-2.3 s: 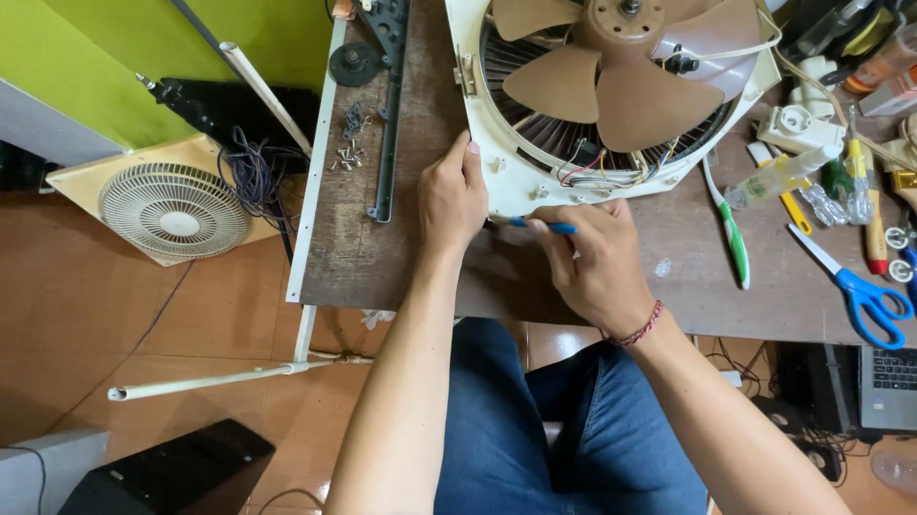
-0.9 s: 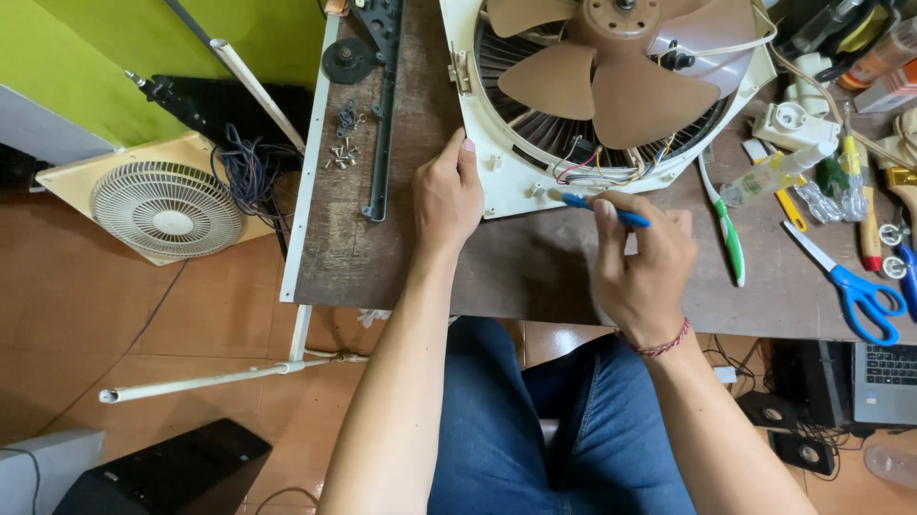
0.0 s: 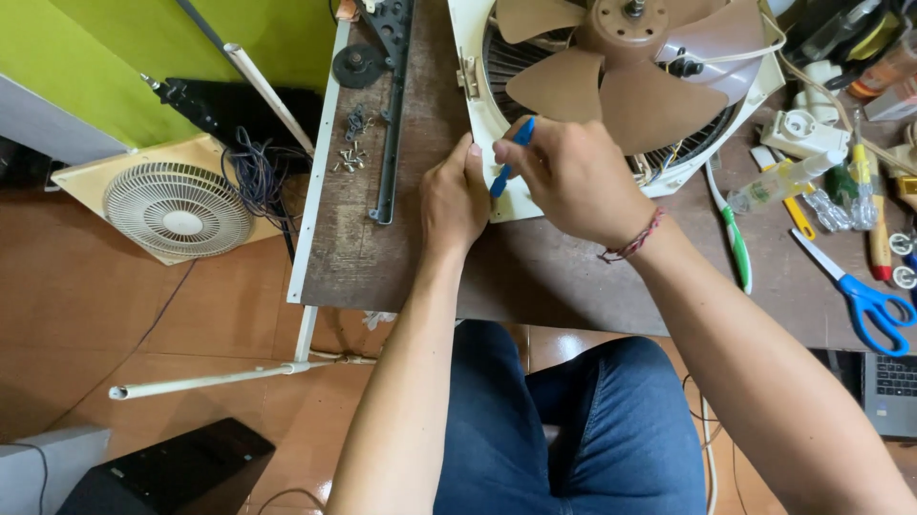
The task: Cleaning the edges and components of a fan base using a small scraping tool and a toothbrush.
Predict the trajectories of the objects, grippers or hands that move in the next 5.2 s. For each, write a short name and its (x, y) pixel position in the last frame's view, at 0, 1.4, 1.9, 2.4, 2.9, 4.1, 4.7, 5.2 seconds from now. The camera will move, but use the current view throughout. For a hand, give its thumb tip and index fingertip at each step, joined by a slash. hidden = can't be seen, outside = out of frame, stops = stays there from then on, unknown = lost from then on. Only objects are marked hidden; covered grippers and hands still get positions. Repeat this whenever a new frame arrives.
small blue-handled brush: (510, 159) (555, 153) (558, 158) (554, 180) (547, 174) (527, 134) (530, 158) (491, 102)
right hand: (505, 143)/(519, 158) (567, 118)/(551, 154) (567, 133)/(557, 145) (567, 153)/(555, 168) (547, 147)/(542, 166) (536, 106)/(526, 124) (531, 133)/(530, 157) (494, 89)/(496, 99)

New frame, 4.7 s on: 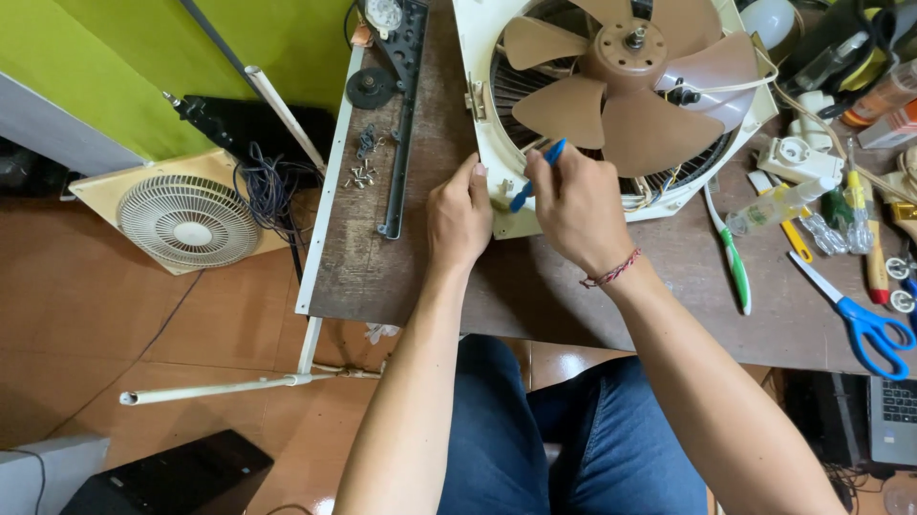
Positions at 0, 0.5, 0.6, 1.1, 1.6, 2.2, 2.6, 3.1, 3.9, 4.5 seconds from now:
small blue-handled brush: (534, 179) (498, 125) (505, 133) (512, 123) (505, 95) (489, 123) (511, 109) (508, 108) (547, 144) (549, 188)
right hand: (536, 155)/(535, 178) (502, 113)/(503, 123) (500, 119)/(504, 134) (507, 100)/(529, 131) (496, 78)/(532, 107) (480, 117)/(506, 122) (501, 88)/(538, 116) (500, 84)/(533, 112) (558, 115)/(566, 145) (553, 182)/(549, 181)

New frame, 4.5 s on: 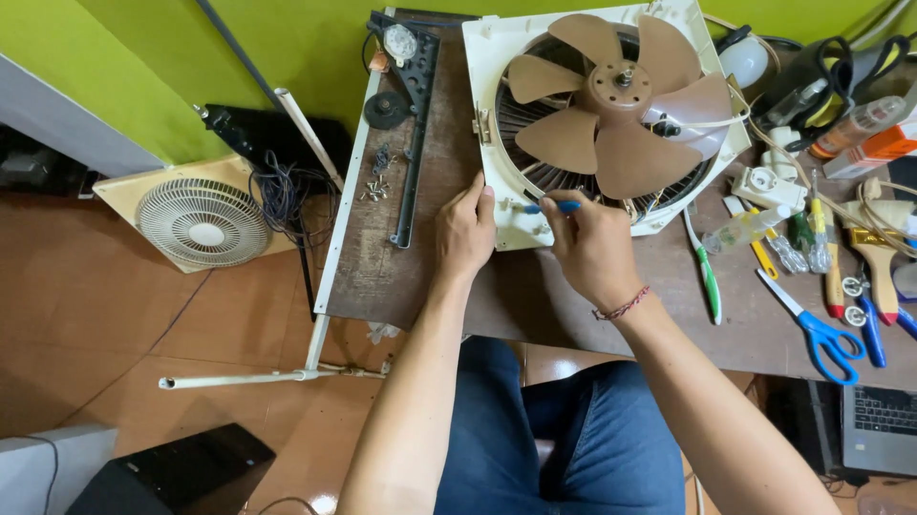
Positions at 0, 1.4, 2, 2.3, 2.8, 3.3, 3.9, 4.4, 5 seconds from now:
small blue-handled brush: (545, 207) (553, 179) (525, 176) (526, 185) (555, 177) (561, 192) (539, 183) (533, 188) (556, 180)
right hand: (548, 203)/(544, 202) (549, 169)/(550, 168) (516, 188)/(528, 191) (518, 193)/(522, 187) (549, 186)/(564, 192) (555, 199)/(559, 195) (534, 187)/(544, 191) (528, 191)/(531, 189) (545, 182)/(550, 184)

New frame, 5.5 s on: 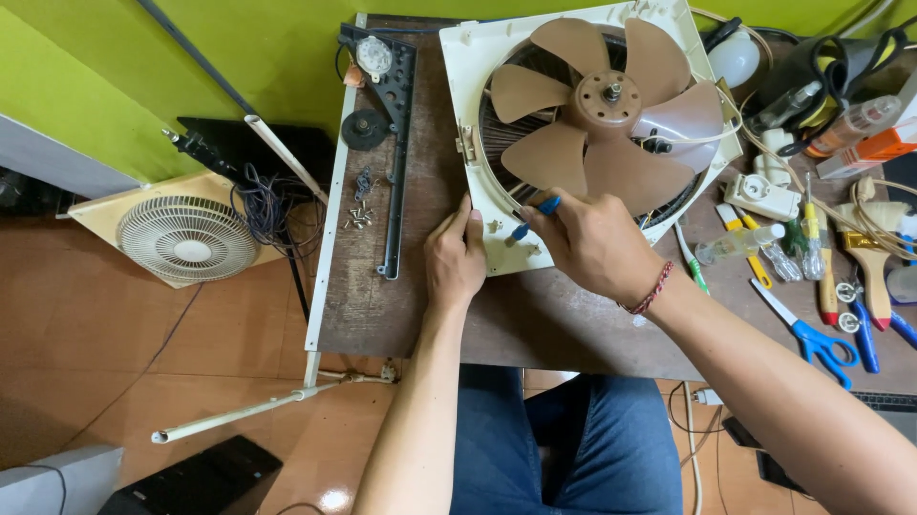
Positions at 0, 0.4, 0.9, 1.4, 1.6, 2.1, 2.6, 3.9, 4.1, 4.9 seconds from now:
small blue-handled brush: (532, 222) (528, 221) (530, 228) (491, 188) (476, 175) (471, 191) (477, 185) (488, 162) (488, 198) (527, 202)
left hand: (475, 213)/(469, 191) (473, 214)/(468, 191) (473, 213)/(468, 191) (474, 211)/(470, 190) (474, 210)/(468, 190) (472, 213)/(482, 210) (469, 205)/(468, 187) stops
right hand: (531, 209)/(535, 212) (526, 218)/(529, 215) (525, 229)/(531, 227) (488, 197)/(499, 197) (476, 185)/(485, 180) (464, 192)/(479, 186) (466, 177)/(483, 174) (483, 175)/(496, 170) (494, 207)/(501, 202) (522, 197)/(533, 198)

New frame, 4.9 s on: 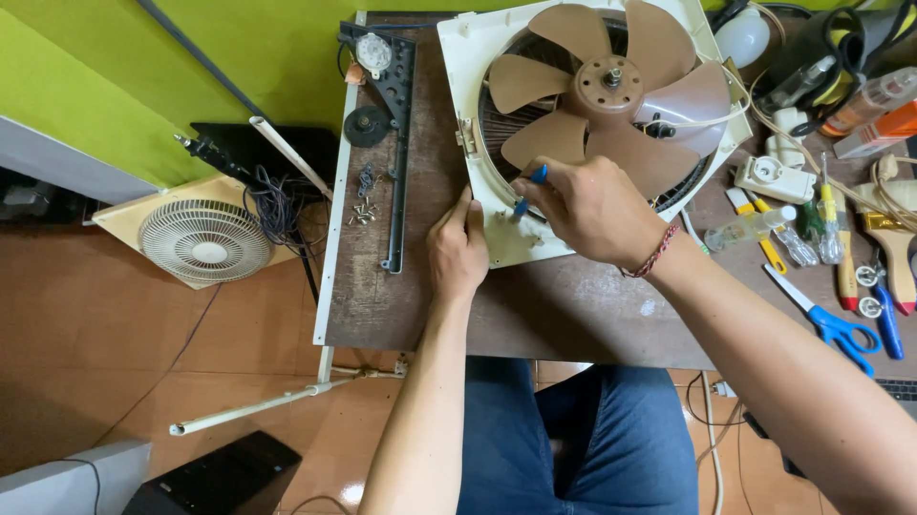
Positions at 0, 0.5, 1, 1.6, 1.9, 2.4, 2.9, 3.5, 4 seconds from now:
small blue-handled brush: (527, 193) (526, 205) (529, 223) (521, 233) (540, 216) (536, 220) (543, 213) (534, 210) (532, 215)
right hand: (522, 188)/(534, 189) (521, 192)/(525, 199) (526, 217)/(537, 217) (519, 231)/(516, 225) (535, 213)/(550, 213) (534, 227)/(546, 226) (537, 217)/(543, 216) (530, 215)/(538, 214) (529, 219)/(537, 217)

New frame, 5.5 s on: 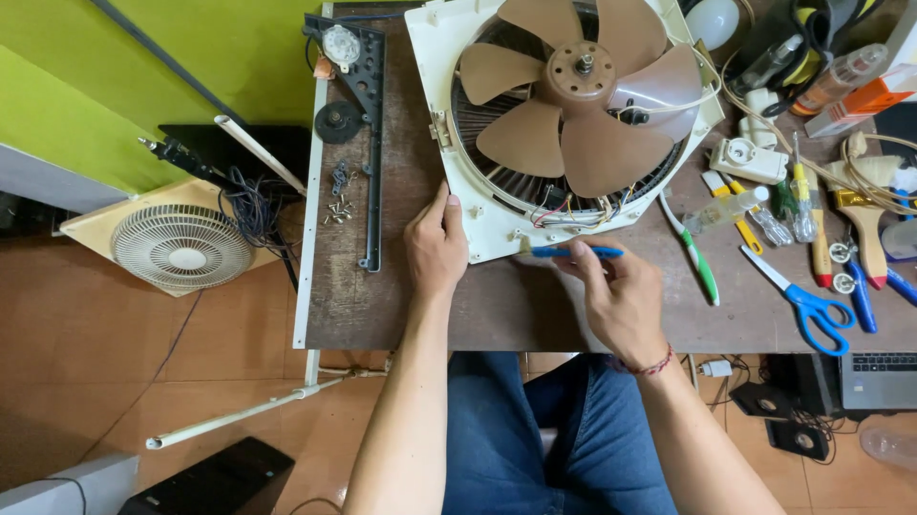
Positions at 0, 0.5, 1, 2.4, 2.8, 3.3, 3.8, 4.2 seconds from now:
small blue-handled brush: (569, 252) (557, 269) (565, 269) (519, 226) (533, 251) (535, 291) (569, 251) (547, 208)
right hand: (582, 246)/(567, 247) (570, 263)/(555, 265) (580, 264)/(561, 264) (517, 200)/(538, 226) (540, 234)/(533, 238) (549, 289)/(535, 289) (582, 251)/(566, 246) (551, 208)/(539, 199)

